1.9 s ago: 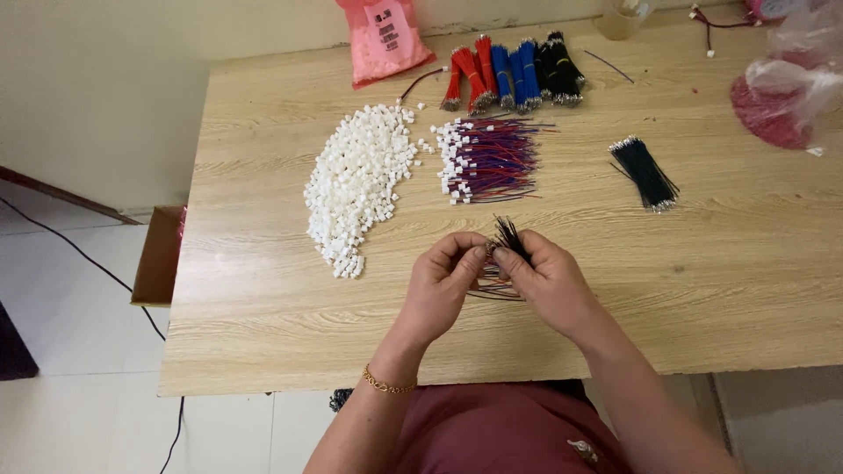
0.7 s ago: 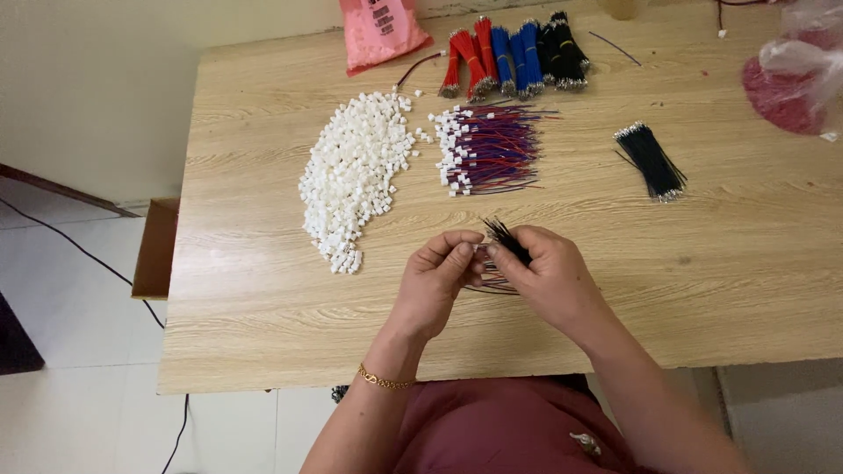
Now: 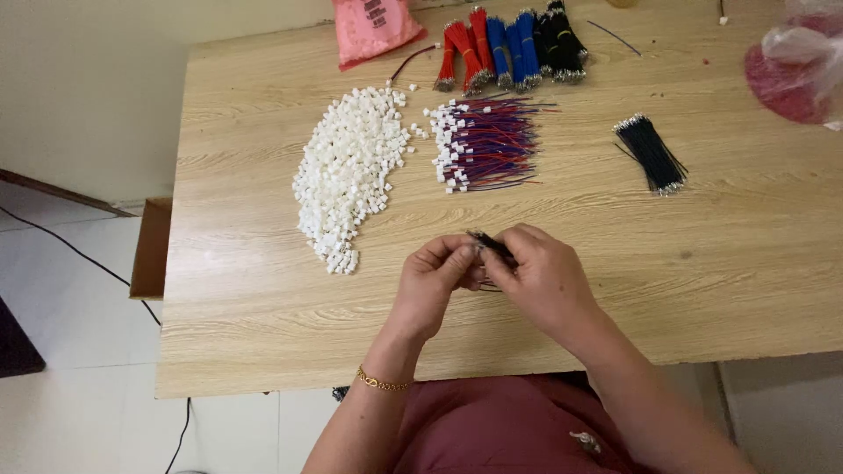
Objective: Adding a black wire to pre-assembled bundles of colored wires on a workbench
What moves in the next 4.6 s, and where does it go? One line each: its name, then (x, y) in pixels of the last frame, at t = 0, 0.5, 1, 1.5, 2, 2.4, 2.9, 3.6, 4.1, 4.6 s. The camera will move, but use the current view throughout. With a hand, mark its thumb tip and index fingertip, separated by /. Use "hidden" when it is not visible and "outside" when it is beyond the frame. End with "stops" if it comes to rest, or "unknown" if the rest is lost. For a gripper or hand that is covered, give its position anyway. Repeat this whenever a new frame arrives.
handful of black wires: (495, 246) (504, 222) (537, 200) (525, 203) (513, 219) (502, 222) (499, 240) (495, 236) (489, 231) (463, 227)
colored wires with white connector: (481, 258) (481, 241) (491, 237) hidden hidden hidden hidden hidden hidden hidden
colored wires with white connector: hidden hidden (493, 181) (492, 179) (478, 214) (475, 223) (481, 256) (476, 255) (466, 250) (447, 244)
left hand: (468, 249)/(475, 246) (466, 239)/(470, 235) (464, 183)/(462, 171) (465, 180)/(465, 175) (456, 207)/(460, 201) (453, 218)/(459, 208) (473, 245)/(476, 239) (469, 243)/(473, 239) (447, 240)/(454, 231) (427, 232)/(436, 227)
right hand: (486, 251)/(495, 251) (495, 233)/(499, 246) (522, 202)/(525, 219) (512, 206)/(511, 214) (497, 223)/(497, 228) (489, 227)/(484, 226) (484, 242)/(482, 246) (479, 243)/(477, 239) (470, 238)/(468, 235) (447, 237)/(450, 234)

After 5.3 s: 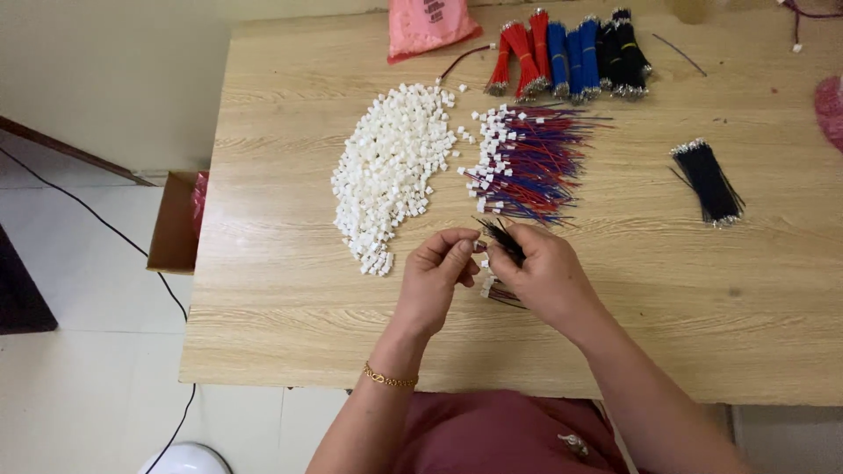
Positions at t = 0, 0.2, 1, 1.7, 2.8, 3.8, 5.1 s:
handful of black wires: (504, 242) (510, 240) (542, 242) (556, 211) (542, 172) (550, 225) (575, 241)
colored wires with white connector: (483, 252) (489, 254) (513, 256) (533, 238) (535, 248) hidden hidden
colored wires with white connector: hidden hidden hidden hidden (499, 187) (537, 234) (547, 252)
left hand: (467, 243)/(473, 236) (476, 245)/(482, 238) (503, 247)/(509, 239) (522, 233)/(526, 226) (474, 170)/(475, 162) (527, 229)/(528, 221) (523, 238)/(524, 217)
right hand: (489, 247)/(497, 246) (497, 250)/(506, 244) (533, 252)/(536, 249) (559, 240)/(548, 235) (535, 182)/(537, 185) (550, 234)/(540, 250) (559, 245)/(564, 240)

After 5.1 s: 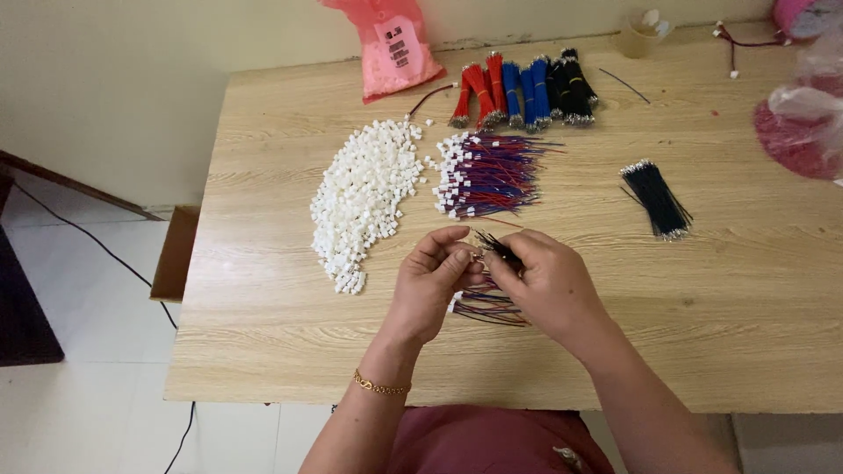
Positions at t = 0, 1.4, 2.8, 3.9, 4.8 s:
handful of black wires: (502, 252) (536, 209) (510, 262) (505, 261) (555, 206)
colored wires with white connector: hidden (484, 213) (481, 279) (486, 274) (491, 254)
left hand: (464, 252)/(466, 233) (455, 224)/(452, 213) (469, 268)/(471, 260) (471, 265)/(467, 245) (456, 250)/(457, 243)
right hand: (487, 255)/(494, 252) (533, 211)/(522, 224) (490, 270)/(490, 268) (494, 267)/(504, 266) (546, 212)/(539, 227)

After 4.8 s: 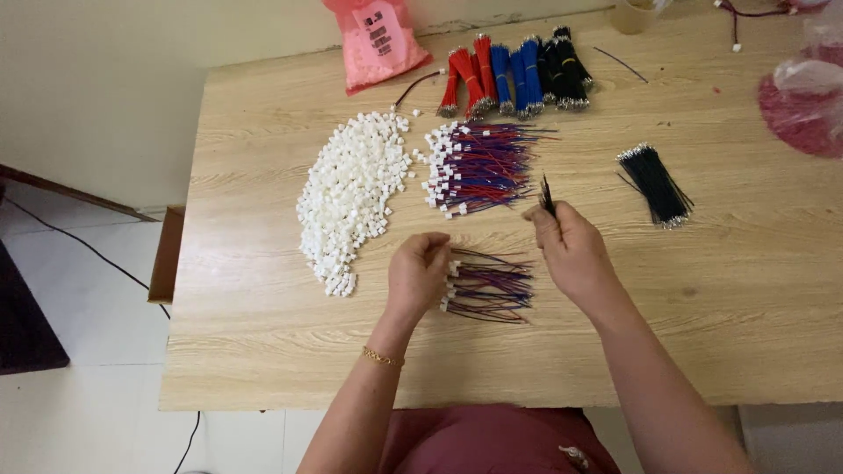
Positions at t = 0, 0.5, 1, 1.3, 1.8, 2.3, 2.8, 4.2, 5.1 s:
handful of black wires: (548, 203) (521, 216) (504, 230) (504, 252) (510, 263) (508, 259) (500, 252) (534, 220) (508, 238)
colored wires with white connector: hidden (476, 207) (462, 222) (483, 267) (478, 279) (480, 277) (477, 272) (487, 257) (483, 255)
colored wires with white connector: hidden hidden hidden hidden hidden hidden hidden (492, 217) (469, 227)
left hand: (448, 250)/(448, 241) (455, 219)/(452, 213) (441, 227)/(442, 218) (472, 262)/(478, 251) (458, 266)/(467, 259) (464, 267)/(471, 259) (463, 264)/(470, 256) (456, 264)/(459, 257) (451, 233)/(452, 225)
right hand: (539, 209)/(532, 225) (509, 225)/(509, 222) (487, 239)/(490, 240) (490, 260)/(489, 256) (484, 273)/(490, 272) (490, 268)/(499, 272) (490, 263)/(498, 261) (528, 232)/(517, 246) (486, 245)/(489, 241)

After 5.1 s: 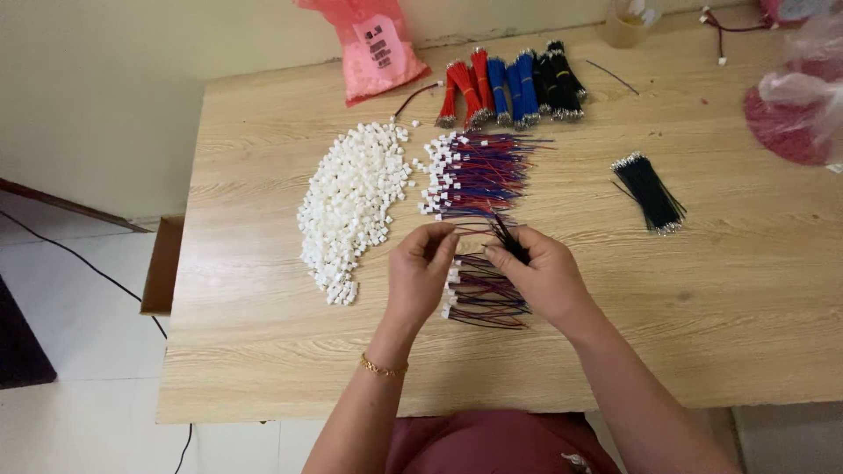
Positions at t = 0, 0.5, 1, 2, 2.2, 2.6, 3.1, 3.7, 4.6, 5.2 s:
handful of black wires: (511, 242) (495, 270) (492, 272) (492, 258) (490, 257) (483, 259) (494, 220) (488, 246) (498, 270) (493, 272)
colored wires with white connector: (473, 232) (474, 271) (477, 282) (481, 275) (480, 272) (474, 268) (485, 243) hidden hidden hidden
colored wires with white connector: (470, 219) (470, 219) (470, 219) (470, 219) (470, 219) (470, 219) (465, 222) (471, 254) (475, 287) (476, 288)
left hand: (455, 238)/(456, 230) (459, 264)/(463, 253) (462, 276)/(467, 264) (468, 270)/(471, 261) (471, 270)/(473, 260) (468, 267)/(470, 261) (450, 233)/(444, 224) (456, 252)/(458, 244) (460, 277)/(464, 259) (461, 280)/(460, 254)
right hand: (490, 249)/(493, 246) (485, 275)/(491, 270) (484, 283)/(490, 275) (490, 271)/(495, 269) (488, 267)/(493, 266) (474, 260)/(481, 263) (495, 227)/(493, 241) (483, 249)/(479, 254) (482, 279)/(487, 274) (483, 283)/(487, 273)

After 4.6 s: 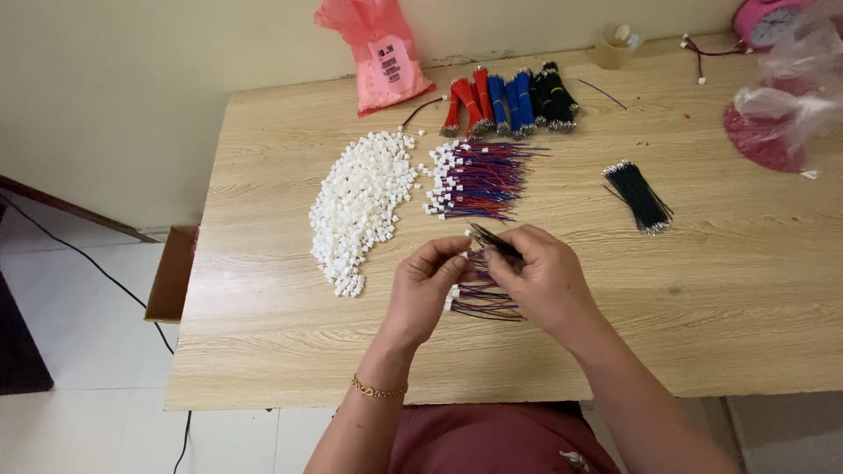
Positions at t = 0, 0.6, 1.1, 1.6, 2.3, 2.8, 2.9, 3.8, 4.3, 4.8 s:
handful of black wires: (498, 245) (494, 248) (487, 248) (584, 193) (543, 202) (517, 206) (517, 208) (507, 262) (506, 254) (502, 247)
colored wires with white connector: (477, 261) (478, 262) (478, 263) (497, 244) (493, 248) hidden hidden hidden hidden hidden
colored wires with white connector: hidden hidden hidden (477, 209) (473, 207) (473, 203) (471, 202) (479, 264) stops
left hand: (463, 257)/(467, 242) (464, 259)/(463, 237) (471, 262)/(467, 244) (473, 252)/(473, 243) (441, 216)/(441, 201) (447, 207)/(446, 200) (445, 207)/(446, 199) (462, 261)/(469, 248) (469, 259)/(474, 249) (463, 257)/(468, 247)
right hand: (483, 253)/(488, 250) (484, 258)/(488, 251) (483, 258)/(486, 252) (568, 191)/(554, 194) (531, 202)/(529, 208) (495, 207)/(496, 207) (495, 207)/(497, 209) (491, 264)/(492, 263) (496, 259)/(499, 258) (486, 252)/(486, 250)

